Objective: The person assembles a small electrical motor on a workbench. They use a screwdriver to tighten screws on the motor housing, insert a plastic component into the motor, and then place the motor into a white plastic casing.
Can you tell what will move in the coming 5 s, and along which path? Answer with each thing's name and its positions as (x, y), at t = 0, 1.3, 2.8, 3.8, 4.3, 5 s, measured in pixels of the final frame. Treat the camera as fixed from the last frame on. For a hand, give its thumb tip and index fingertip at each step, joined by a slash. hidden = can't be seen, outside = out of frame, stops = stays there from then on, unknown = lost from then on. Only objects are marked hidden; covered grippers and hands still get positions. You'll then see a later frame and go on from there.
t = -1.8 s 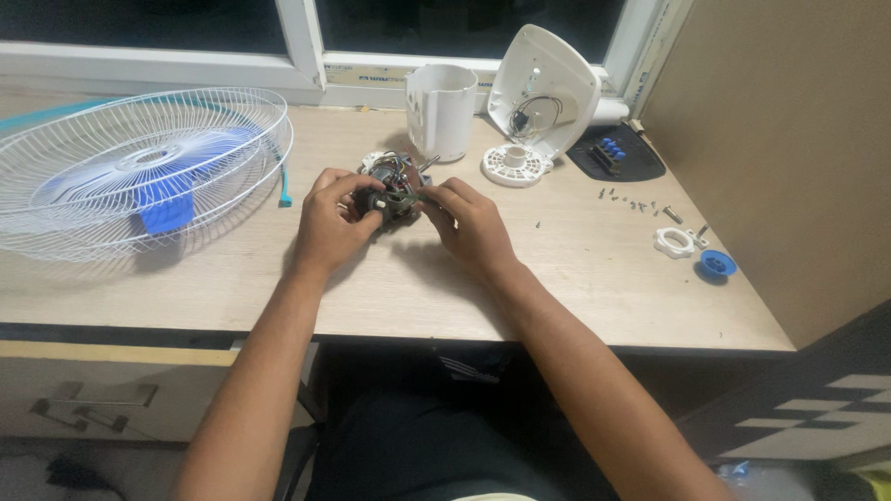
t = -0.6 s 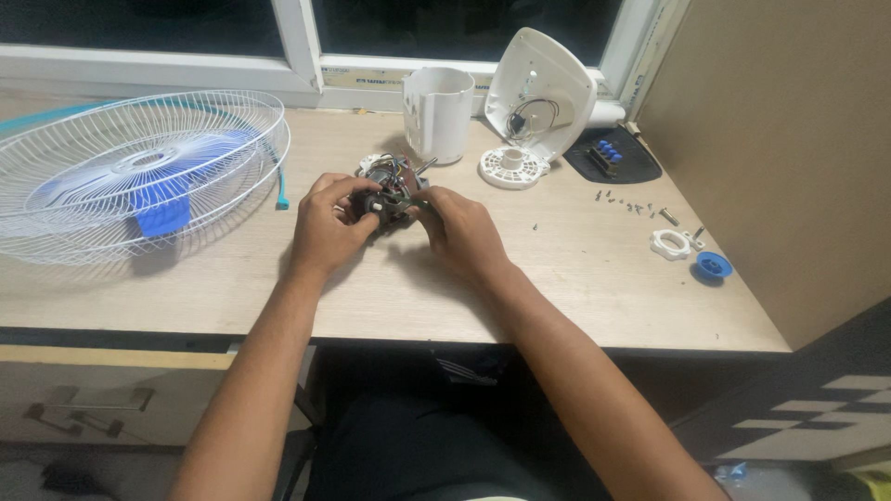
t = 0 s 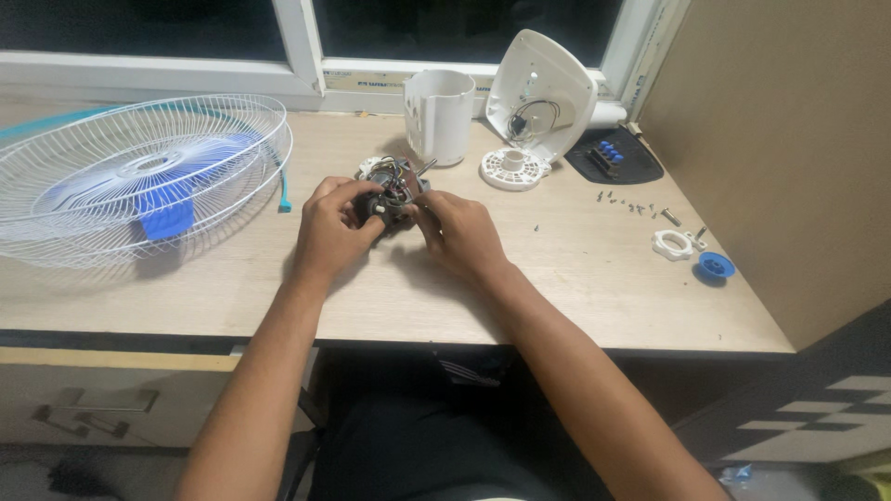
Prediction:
green screwdriver: (420, 210) (421, 203) (419, 194) (442, 192) (447, 196) (434, 200)
left hand: (378, 220)/(379, 189) (378, 218)/(378, 189) (376, 216)/(377, 185) (383, 216)/(369, 169) (317, 176)/(341, 166) (388, 203)/(358, 196)
right hand: (409, 211)/(415, 204) (423, 210)/(403, 175) (417, 201)/(414, 175) (426, 191)/(430, 186) (426, 192)/(429, 192) (415, 203)/(418, 191)

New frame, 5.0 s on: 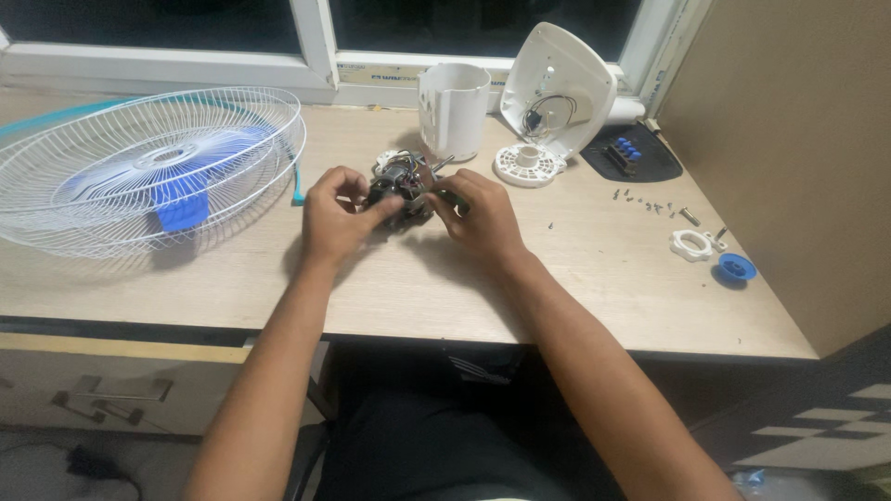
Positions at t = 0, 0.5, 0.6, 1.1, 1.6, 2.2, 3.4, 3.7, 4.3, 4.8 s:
green screwdriver: (447, 198) (440, 198) (437, 199) (434, 201) hidden hidden hidden hidden (449, 213) (578, 201)
left hand: (400, 201)/(370, 193) (396, 211)/(385, 183) (396, 211)/(385, 182) (394, 211)/(387, 183) (391, 211)/(387, 182) (394, 212)/(386, 183) (388, 210)/(354, 175) (390, 210)/(356, 181) (386, 213)/(374, 204) (398, 217)/(378, 209)
right hand: (428, 201)/(431, 188) (423, 204)/(428, 192) (424, 205)/(428, 190) (421, 203)/(425, 194) (431, 202)/(424, 176) (431, 204)/(423, 177) (428, 206)/(417, 202) (421, 199)/(414, 190) (429, 209)/(430, 210) (571, 218)/(571, 209)

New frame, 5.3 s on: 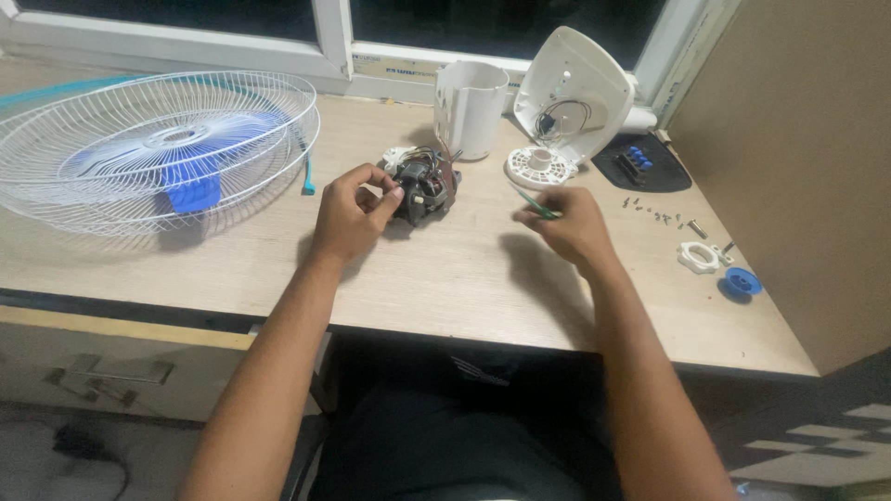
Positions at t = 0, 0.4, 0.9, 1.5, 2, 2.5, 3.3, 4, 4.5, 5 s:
green screwdriver: (540, 209) (435, 214) (427, 224) (426, 219) (427, 213) (428, 216) (428, 218) (468, 202) (452, 225) (447, 227)
left hand: (398, 194)/(393, 195) (404, 202)/(393, 190) (406, 199)/(394, 192) (406, 199)/(393, 194) (403, 200)/(393, 194) (404, 199)/(393, 196) (405, 202)/(395, 198) (412, 205)/(401, 193) (421, 242)/(409, 188) (423, 241)/(410, 191)
right hand: (520, 220)/(526, 220) (418, 235)/(419, 221) (424, 237)/(422, 219) (417, 229)/(422, 213) (416, 227)/(422, 209) (414, 229)/(415, 211) (409, 227)/(419, 217) (454, 202)/(455, 194) (464, 233)/(453, 220) (459, 245)/(446, 227)

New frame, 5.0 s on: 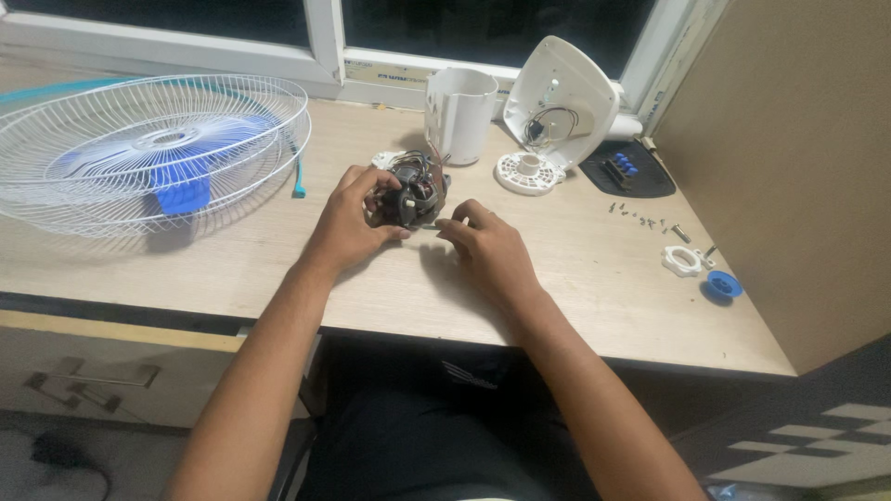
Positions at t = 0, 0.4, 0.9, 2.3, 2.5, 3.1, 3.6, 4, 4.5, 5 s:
left hand: (414, 241)/(402, 191) (414, 241)/(401, 190) (412, 239)/(401, 192) (408, 237)/(404, 189) (410, 239)/(405, 190) (403, 143)/(395, 142) (392, 167)/(407, 157) (393, 168)/(409, 152) (393, 169)/(405, 151) (389, 168)/(414, 153)
right hand: (449, 245)/(437, 227) (452, 240)/(436, 225) (442, 250)/(432, 227) (449, 240)/(435, 228) (447, 243)/(437, 229) (441, 245)/(432, 227) (444, 245)/(425, 227) (434, 253)/(428, 238) (430, 248)/(434, 227) (423, 246)/(416, 222)

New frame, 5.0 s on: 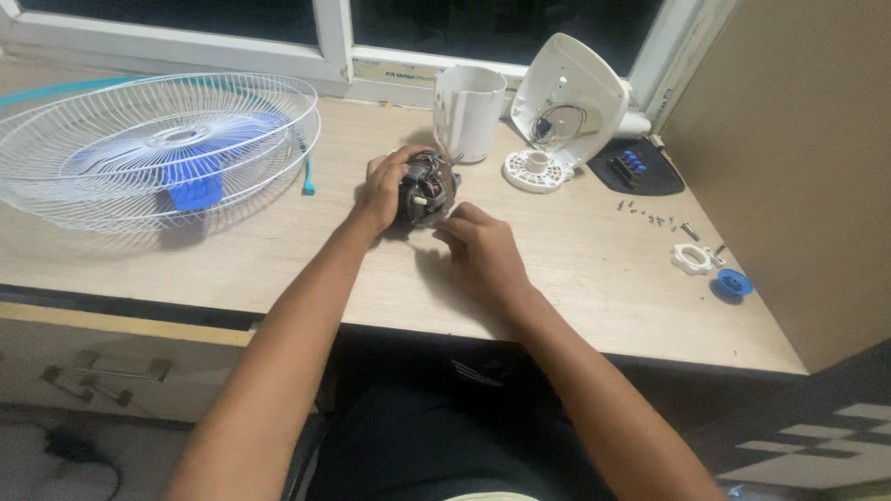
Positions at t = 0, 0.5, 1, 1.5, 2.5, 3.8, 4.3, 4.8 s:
right hand: (433, 247)/(426, 222) (445, 235)/(442, 233) (446, 241)/(438, 227) (451, 228)/(446, 240) (449, 223)/(447, 237) (440, 229)/(449, 226) (437, 232)/(440, 228) (448, 223)/(455, 226)

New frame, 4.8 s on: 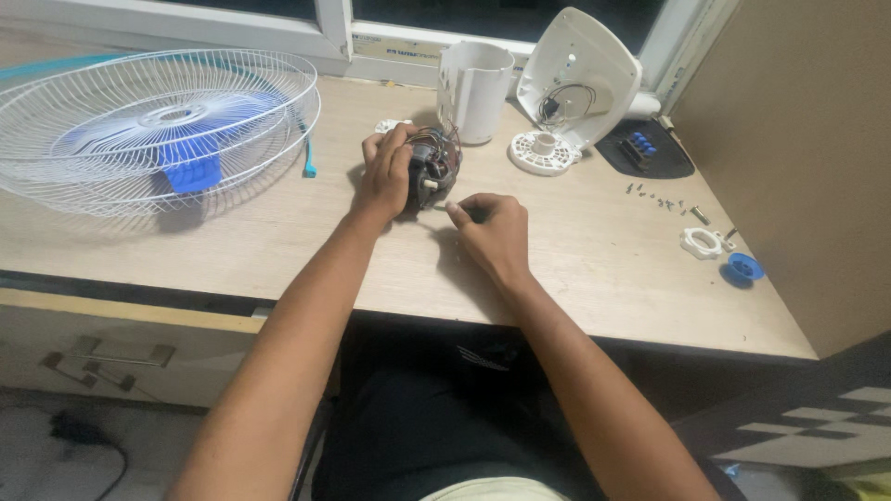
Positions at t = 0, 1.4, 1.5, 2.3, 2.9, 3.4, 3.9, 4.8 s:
electric fan motor: (432, 170) (440, 177) (437, 177) (422, 141) (423, 160) (430, 155) (431, 154) (425, 146)
green screwdriver: (455, 209) (517, 130) (519, 132) (506, 113) (488, 123) (497, 130) (500, 134) (488, 135)
left hand: (406, 150)/(419, 135) (426, 131)/(453, 129) (417, 118)/(440, 121) (423, 74)/(438, 83) (415, 100)/(429, 105) (410, 108)/(423, 108) (407, 108)/(419, 113) (428, 110)/(434, 118)
right hand: (452, 205)/(459, 208) (520, 136)/(520, 158) (525, 148)/(524, 170) (505, 126)/(502, 142) (489, 131)/(490, 143) (501, 138)/(498, 151) (501, 140)/(499, 152) (496, 141)/(486, 147)

